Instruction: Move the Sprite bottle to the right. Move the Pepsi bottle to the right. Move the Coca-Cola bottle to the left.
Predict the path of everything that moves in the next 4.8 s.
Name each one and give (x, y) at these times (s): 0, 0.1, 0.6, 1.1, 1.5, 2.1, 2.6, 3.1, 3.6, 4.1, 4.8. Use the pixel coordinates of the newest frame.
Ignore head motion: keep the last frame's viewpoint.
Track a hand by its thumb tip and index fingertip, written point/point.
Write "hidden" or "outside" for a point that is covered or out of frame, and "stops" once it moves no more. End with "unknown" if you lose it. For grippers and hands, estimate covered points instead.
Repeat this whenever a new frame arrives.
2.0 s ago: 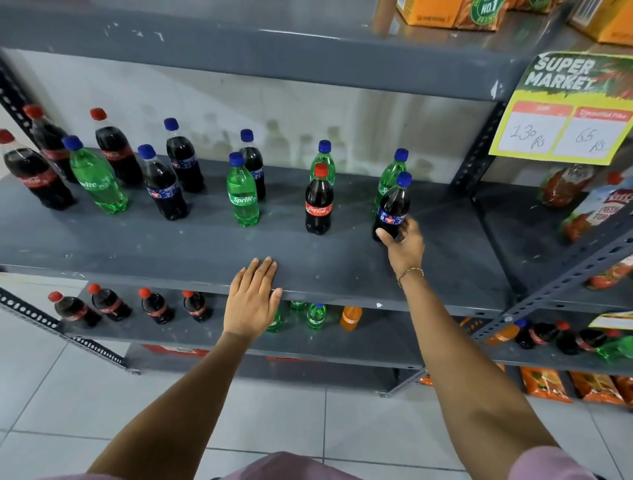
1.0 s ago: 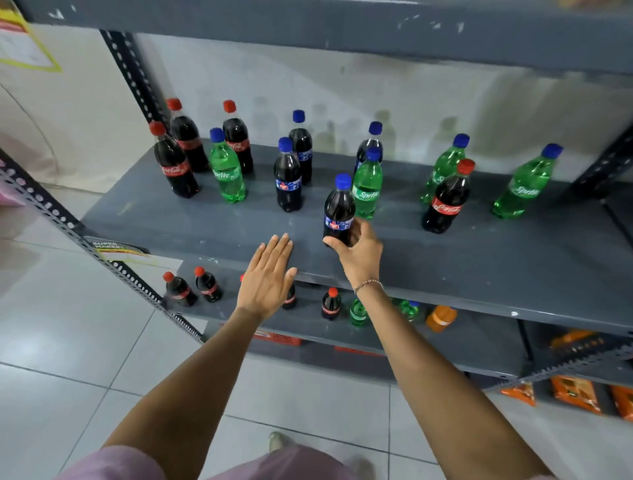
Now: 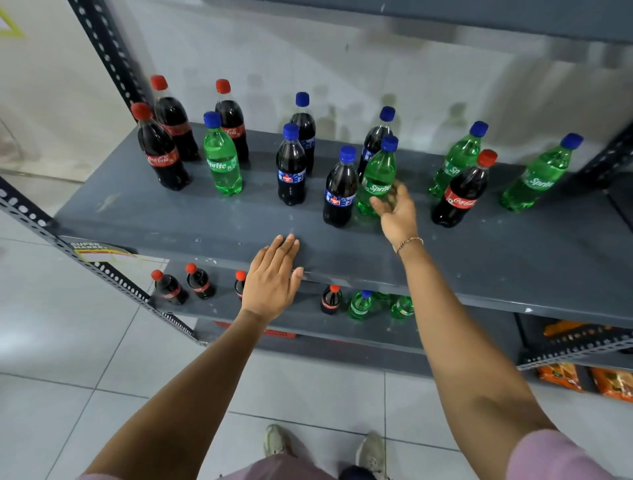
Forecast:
Pepsi bottle with blue cap: (340, 191) (340, 191) (340, 191) (340, 191) (340, 191) (340, 191) (342, 190) (362, 190) (376, 179) stops
green Sprite bottle: (378, 179) (380, 183) (479, 231) (544, 211) stops
Coca-Cola bottle with red cap: (462, 192) (462, 192) (462, 192) (462, 192) (462, 192) (462, 192) (462, 192) (462, 192) (462, 192) (462, 192) (451, 212)
left hand: (297, 266)/(292, 246) (296, 264)/(291, 245) (412, 280)/(397, 260) (424, 282)/(399, 262) (426, 282)/(400, 263) (323, 267)/(302, 246) (315, 268)/(303, 247) (313, 267)/(303, 247) (314, 266)/(302, 245) (364, 281)/(350, 258) (350, 277)/(331, 255)
right hand: (371, 204)/(384, 185) (374, 208)/(388, 188) (468, 249)/(485, 229) (529, 231)/(548, 214) (534, 229)/(554, 212) (408, 248)/(409, 245) (330, 221)/(347, 205) (356, 218)/(370, 204) (366, 211)/(385, 196) (443, 222)/(482, 209) (436, 242)/(455, 223)

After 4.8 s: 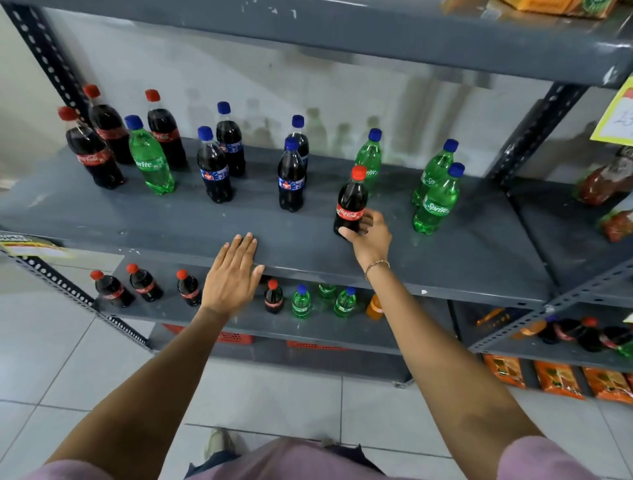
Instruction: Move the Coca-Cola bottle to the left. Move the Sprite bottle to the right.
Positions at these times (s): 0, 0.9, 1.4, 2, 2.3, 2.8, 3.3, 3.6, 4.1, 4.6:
Coca-Cola bottle with red cap: (351, 205) (141, 189) (118, 178) stops
green Sprite bottle: (150, 159) (150, 159) (150, 159) (160, 169) (185, 194) (311, 210) (366, 199) (364, 194) stops
left hand: (260, 263)/(249, 246) (113, 241)/(113, 226) (111, 240)/(112, 226) (112, 240)/(111, 225) (138, 249)/(143, 233) (248, 261)/(248, 246) (266, 261)/(257, 247) (267, 261)/(258, 247) (214, 257)/(208, 242) (105, 239)/(101, 221)
right hand: (340, 232)/(359, 215) (134, 219)/(155, 199) (151, 193)/(161, 189) (151, 187)/(173, 174) (177, 212)/(198, 194) (303, 229)/(317, 213) (360, 216)/(371, 201) (360, 214)/(368, 198) (344, 242)/(337, 226) (149, 214)/(158, 204)

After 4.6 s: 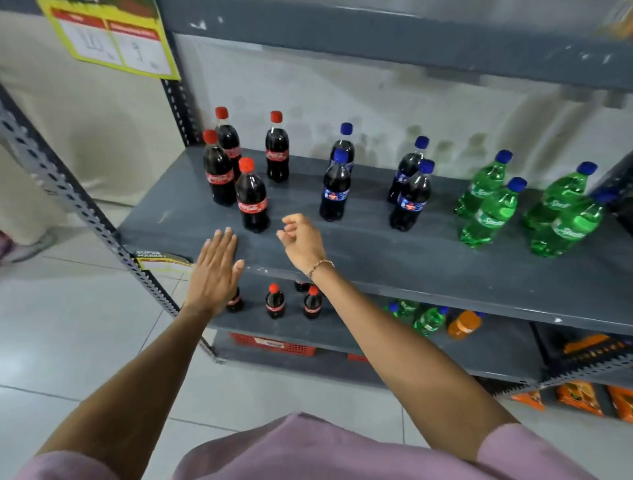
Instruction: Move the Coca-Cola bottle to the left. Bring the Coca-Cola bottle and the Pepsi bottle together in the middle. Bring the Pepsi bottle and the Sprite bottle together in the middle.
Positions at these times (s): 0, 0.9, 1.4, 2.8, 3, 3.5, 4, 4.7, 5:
Coca-Cola bottle with red cap: (252, 199) (274, 186) (269, 180) stops
left hand: (239, 259)/(228, 239) (239, 256)/(234, 243) (230, 207)/(195, 192) (280, 204)/(265, 192) (279, 205)/(261, 191) (337, 221)/(315, 202) (339, 212)/(325, 201) (418, 229)/(385, 209) (412, 225)/(391, 213)
right hand: (282, 235)/(286, 224) (270, 211)/(279, 199) (263, 208)/(278, 186) (323, 214)/(342, 195) (320, 212)/(340, 195) (389, 228)/(415, 224) (393, 226)/(411, 211) (465, 246)/(488, 235) (474, 242)/(487, 231)

